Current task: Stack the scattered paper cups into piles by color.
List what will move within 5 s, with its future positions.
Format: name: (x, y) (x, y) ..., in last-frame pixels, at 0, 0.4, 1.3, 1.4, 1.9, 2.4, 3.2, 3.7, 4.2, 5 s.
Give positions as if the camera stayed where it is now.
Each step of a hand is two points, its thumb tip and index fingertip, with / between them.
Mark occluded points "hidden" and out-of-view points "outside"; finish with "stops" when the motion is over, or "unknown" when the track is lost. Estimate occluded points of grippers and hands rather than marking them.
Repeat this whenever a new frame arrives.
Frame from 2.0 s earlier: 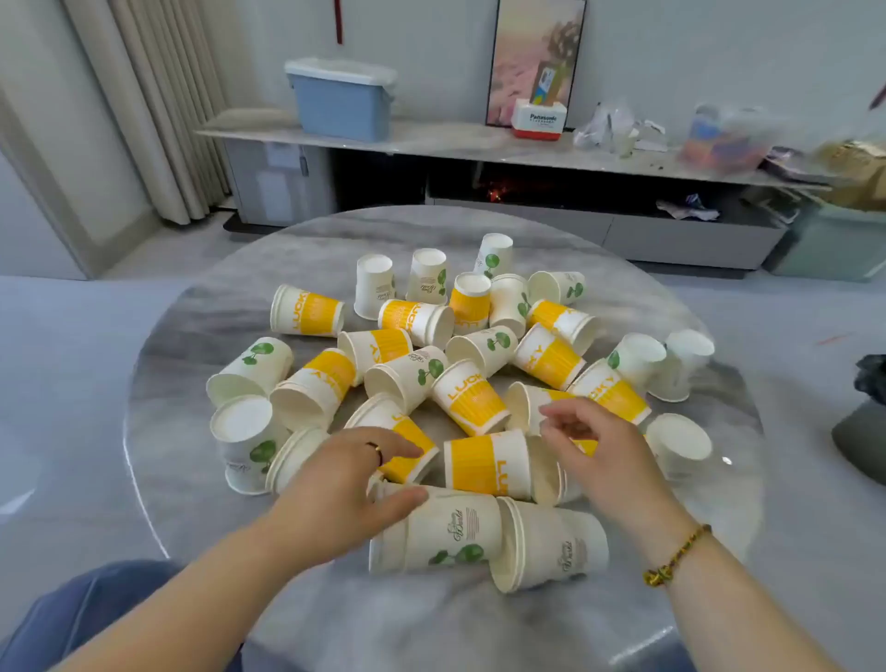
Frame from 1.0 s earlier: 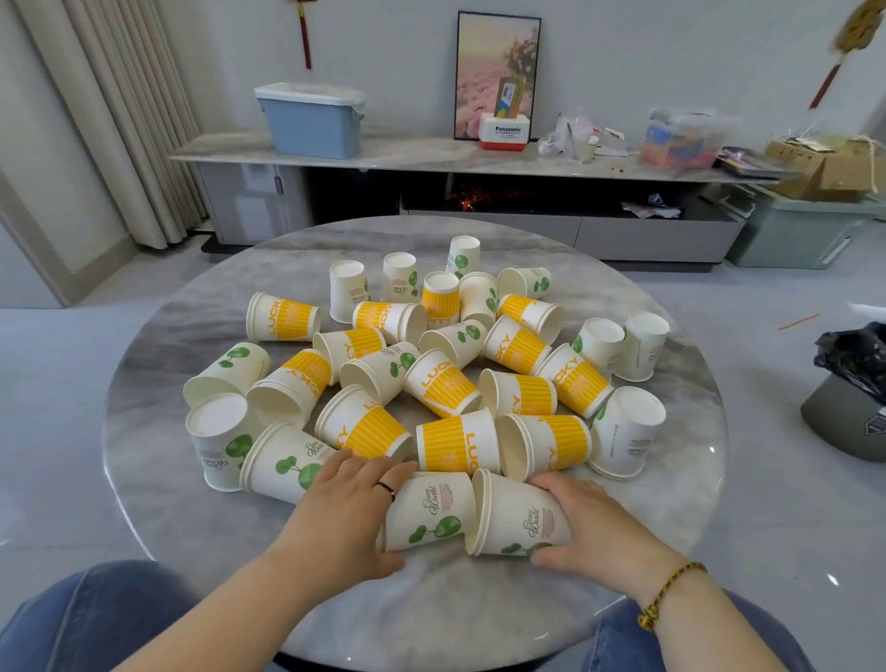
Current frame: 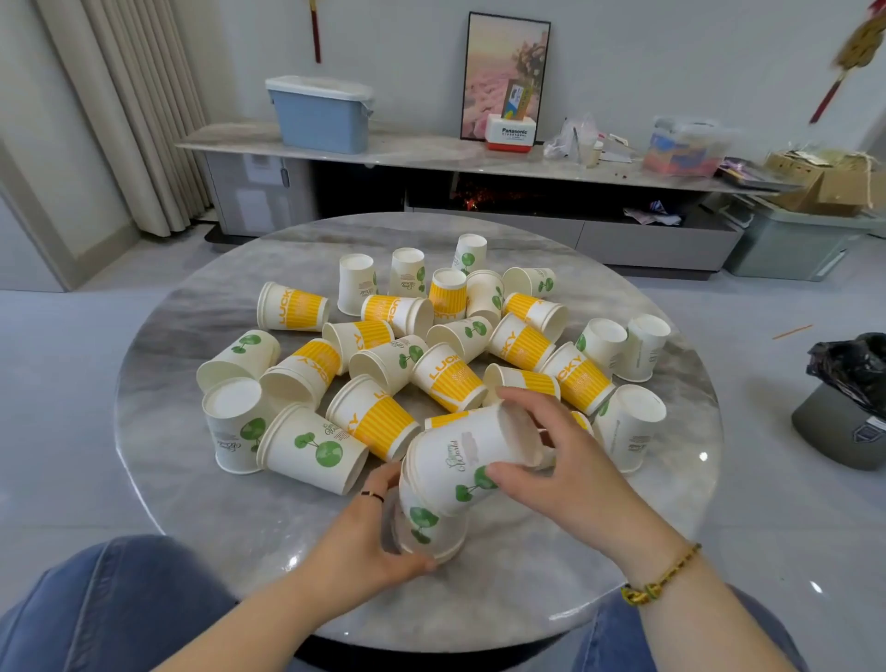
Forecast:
white paper cup with green print: (426, 527) (404, 541) hidden hidden hidden hidden hidden hidden hidden hidden
white paper cup with green print: (468, 454) (423, 491) (412, 498) (412, 498) (412, 498) (412, 498) hidden hidden hidden hidden
white paper cup with green print: (312, 449) (312, 449) (328, 457) (330, 458) (318, 446) (405, 412) (364, 483) stops
yellow and white paper cup: (574, 427) (574, 427) (531, 438) (532, 442) (528, 457) (542, 465) (544, 471) (538, 446) stops
yellow and white paper cup: (450, 420) (450, 420) (450, 420) (450, 420) (450, 420) (450, 420) (450, 420) (441, 441) (443, 423) (541, 446)
yellow and white paper cup: (372, 417) (372, 417) (372, 417) (372, 417) (372, 417) (372, 417) (372, 417) (372, 417) (384, 432) (413, 328)
left hand: (453, 566)/(420, 461) (387, 570)/(374, 454) (277, 519)/(346, 436) (282, 516)/(346, 433) (319, 502)/(331, 414) (419, 458)/(397, 369) (394, 511)/(367, 433) (339, 402)/(353, 354) (376, 423)/(411, 386) (435, 361)/(422, 288)
right hand: (479, 467)/(487, 390) (404, 493)/(410, 410) (542, 462)/(534, 394) (543, 464)/(533, 401) (531, 478)/(530, 416) (544, 488)/(562, 434) (520, 446)/(535, 383) (469, 503)/(453, 437) (441, 491)/(447, 390) (505, 463)/(544, 414)

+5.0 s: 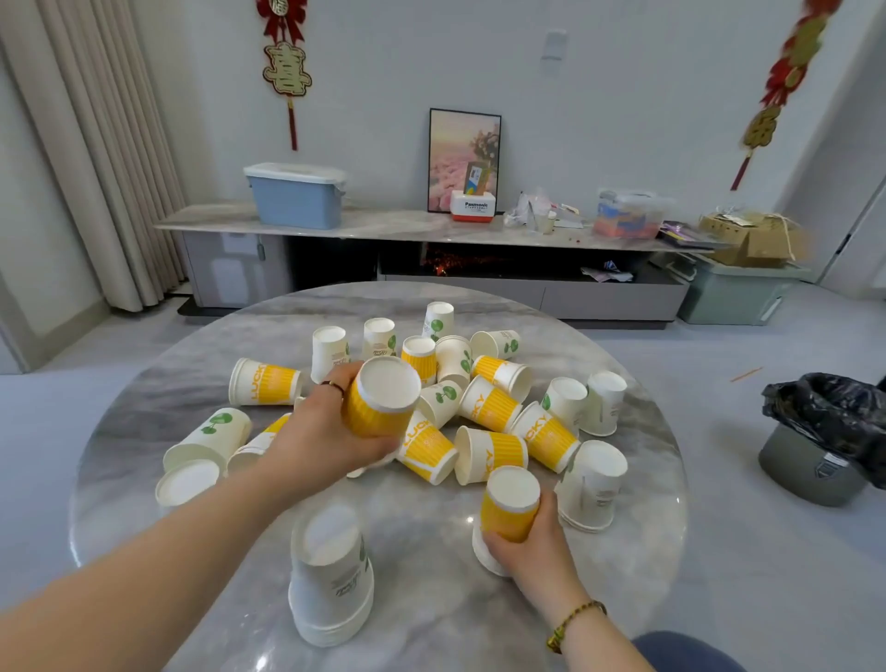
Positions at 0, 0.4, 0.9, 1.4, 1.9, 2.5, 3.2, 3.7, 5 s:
yellow and white paper cup: (508, 510) (467, 537) hidden hidden hidden hidden hidden hidden hidden
yellow and white paper cup: (379, 402) (476, 462) (461, 504) (457, 514) (457, 514) (457, 514) hidden hidden hidden
yellow and white paper cup: (490, 454) (490, 454) (490, 454) (478, 450) (504, 416) (467, 463) hidden hidden hidden
yellow and white paper cup: (425, 449) (425, 449) (425, 449) (429, 443) (428, 462) (404, 387) (447, 479) (444, 488) (444, 488)
yellow and white paper cup: (545, 436) (545, 436) (545, 436) (545, 436) (545, 436) (545, 436) (545, 436) (558, 434) (509, 430)
yellow and white paper cup: (489, 405) (489, 405) (489, 405) (489, 405) (489, 405) (489, 405) (489, 405) (489, 405) (471, 382)
left hand: (401, 434)/(386, 366) (501, 482)/(469, 416) (493, 528)/(449, 459) (417, 434)/(448, 403) (437, 468)/(457, 430) (418, 389)/(405, 338) (464, 487)/(463, 415) (465, 420)/(464, 389) (467, 397)/(480, 351)
right hand: (478, 530)/(512, 476) (471, 536)/(465, 491) (523, 473)/(516, 431) (497, 467)/(485, 411) (501, 435)/(523, 376) (453, 467)/(457, 382) (471, 513)/(468, 483) (503, 450)/(502, 412) (510, 432)/(533, 403)

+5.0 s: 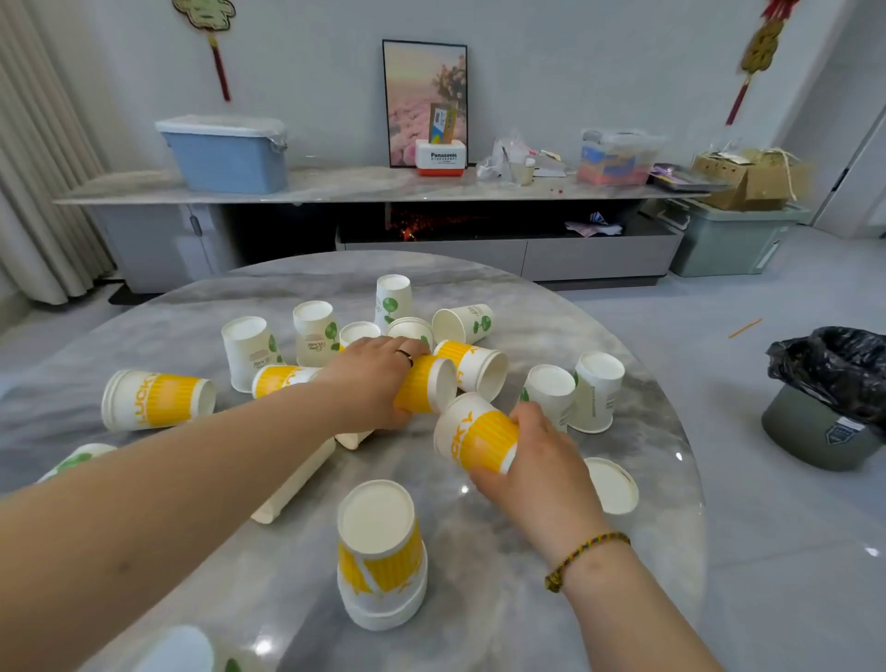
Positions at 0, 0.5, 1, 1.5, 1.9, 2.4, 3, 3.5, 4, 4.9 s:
white paper cup with green print: (187, 653) (187, 653) (187, 653) (187, 653) (187, 653) outside (62, 632) outside outside outside
yellow and white paper cup: (479, 436) (442, 487) (344, 601) hidden hidden hidden hidden hidden hidden hidden
yellow and white paper cup: (421, 384) (256, 426) (257, 481) (371, 547) (372, 554) (366, 556) (358, 544) stops
left hand: (417, 405)/(433, 339) (307, 442)/(255, 364) (310, 497)/(248, 428) (388, 581)/(378, 463) (165, 637)/(165, 490) outside/(195, 645) outside/(5, 649) outside outside outside
right hand: (474, 454)/(504, 409) (435, 474)/(482, 360) (338, 611)/(392, 479) (346, 634)/(402, 497) (334, 628)/(407, 478) (335, 636)/(374, 523) (352, 636)/(423, 531) outside outside outside

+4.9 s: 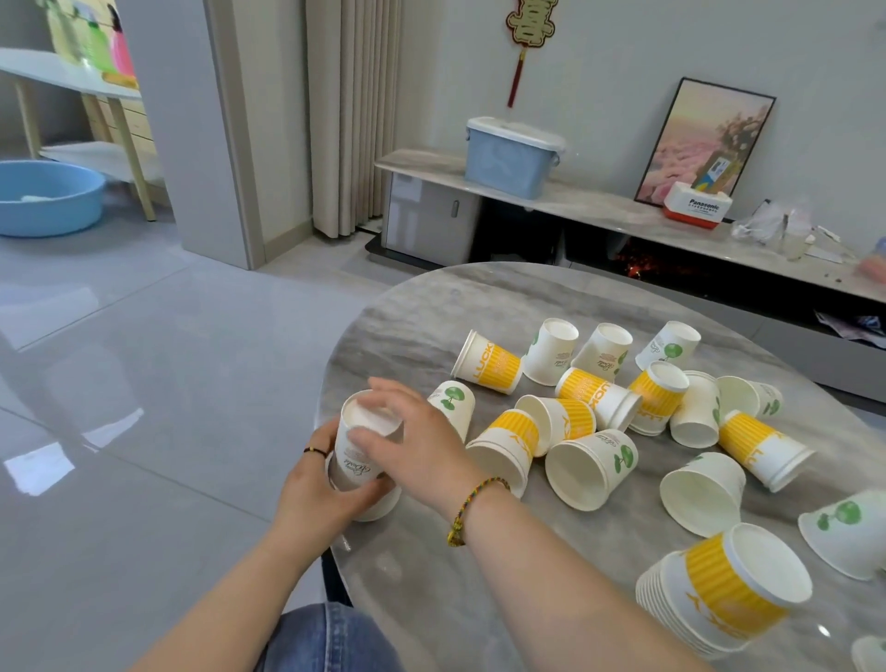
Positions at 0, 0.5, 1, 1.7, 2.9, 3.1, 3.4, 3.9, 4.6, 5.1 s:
yellow and white paper cup: (731, 586) (731, 586) (731, 586) (731, 586) (731, 586) (731, 586) (731, 586) (731, 586) (715, 575) (630, 543)
white paper cup with green print: (365, 438) (373, 432) (393, 419) hidden hidden hidden hidden hidden hidden hidden
white paper cup with green print: (448, 409) (434, 430) (466, 328) (402, 416) (427, 438) (413, 473) hidden hidden hidden hidden
white paper cup with green print: (591, 468) (591, 468) (591, 468) (616, 472) (478, 358) (442, 407) (431, 432) stops
left hand: (398, 482)/(360, 406) (392, 480)/(362, 418) (411, 465)/(385, 416) (411, 474)/(385, 413) (428, 492)/(415, 430) (428, 495)/(414, 434) (431, 503)/(420, 435) (545, 598)/(532, 559) outside/(743, 593) (667, 657)/(640, 542)
right hand: (349, 425)/(350, 391) (408, 394)/(453, 370) (448, 315)/(500, 270) (537, 384)/(554, 365) (430, 395)/(520, 317) (411, 435)/(476, 355) (418, 467)/(463, 395) (709, 592)/(682, 556) (718, 638)/(721, 587) (643, 615)/(644, 576)

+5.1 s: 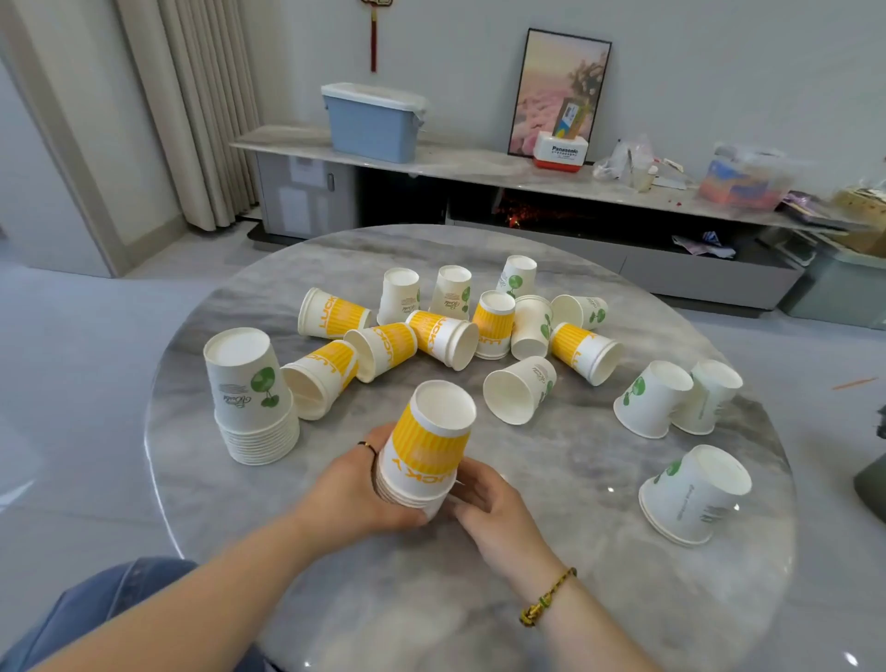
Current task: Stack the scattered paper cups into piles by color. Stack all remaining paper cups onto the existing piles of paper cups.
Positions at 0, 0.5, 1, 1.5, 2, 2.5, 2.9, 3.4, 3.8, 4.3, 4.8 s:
yellow and white paper cup: (426, 443) (307, 447) (116, 393) (190, 311) (213, 307) stops
white paper cup with green print: (249, 387) (249, 387) (249, 387) (214, 366) (201, 369) stops
yellow and white paper cup: (320, 378) (320, 378) (320, 378) (320, 378) (320, 378) (315, 379) (326, 382) (376, 389) (394, 429) (415, 437) (426, 444)
white paper cup with green print: (519, 389) (519, 389) (519, 389) (519, 389) (519, 389) (519, 389) (519, 389) (519, 389) (512, 387) (498, 379) (546, 464)
left hand: (436, 524)/(422, 438) (308, 511)/(288, 449) (164, 451)/(127, 410) (205, 344)/(175, 321) (172, 345)/(164, 323) (306, 376)/(301, 350) (348, 384)/(311, 365) (391, 432)/(377, 366) (411, 461)/(392, 392) (426, 469)/(411, 394) (439, 484)/(424, 400)
right hand: (452, 503)/(437, 468) (304, 482)/(299, 437) (254, 451)/(283, 401) (196, 416)/(231, 384) (243, 405)/(241, 390) (344, 413)/(338, 397) (381, 416)/(380, 404) (407, 405)/(407, 395) (530, 356)/(569, 373) (485, 380)/(519, 380) (509, 488)/(572, 431)

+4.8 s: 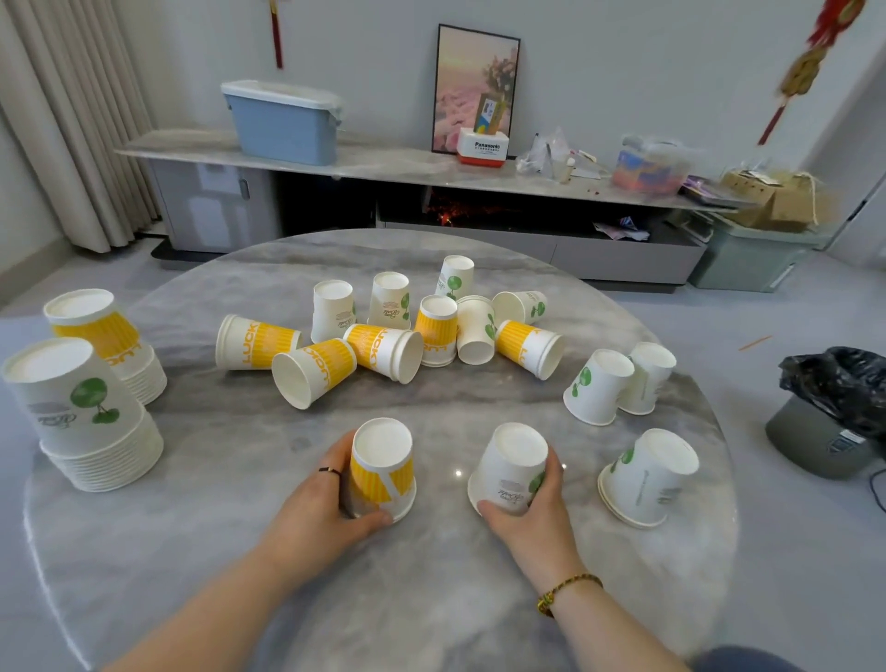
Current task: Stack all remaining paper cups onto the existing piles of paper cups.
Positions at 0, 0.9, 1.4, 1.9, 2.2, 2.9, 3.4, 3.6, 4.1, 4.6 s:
white paper cup with green print: (648, 477) (613, 428) (507, 476) (504, 471) (505, 466) hidden hidden hidden hidden hidden
white paper cup with green print: (598, 385) (598, 385) (598, 385) (592, 391) (597, 411) (517, 455) (516, 449) (515, 446) (521, 465) hidden
white paper cup with green print: (647, 377) (647, 377) (647, 377) (647, 377) (647, 377) (647, 377) (632, 383) (635, 377) (528, 406) (474, 422)
left hand: (401, 515)/(375, 424) (535, 507)/(481, 414) (553, 522)/(493, 416) (548, 509)/(521, 430) (538, 504)/(512, 426) (553, 507)/(509, 431) (528, 483)/(495, 422) (524, 481)/(490, 421) (512, 518)/(505, 467) (335, 419)/(346, 406)
right hand: (475, 504)/(531, 433) (622, 422)/(666, 377) (514, 444)/(515, 398) (589, 372)/(578, 338) (591, 387)/(577, 350) (540, 386)/(542, 353) (628, 376)/(653, 337) (627, 367)/(655, 336) (520, 402)/(521, 346) (455, 430)/(477, 353)

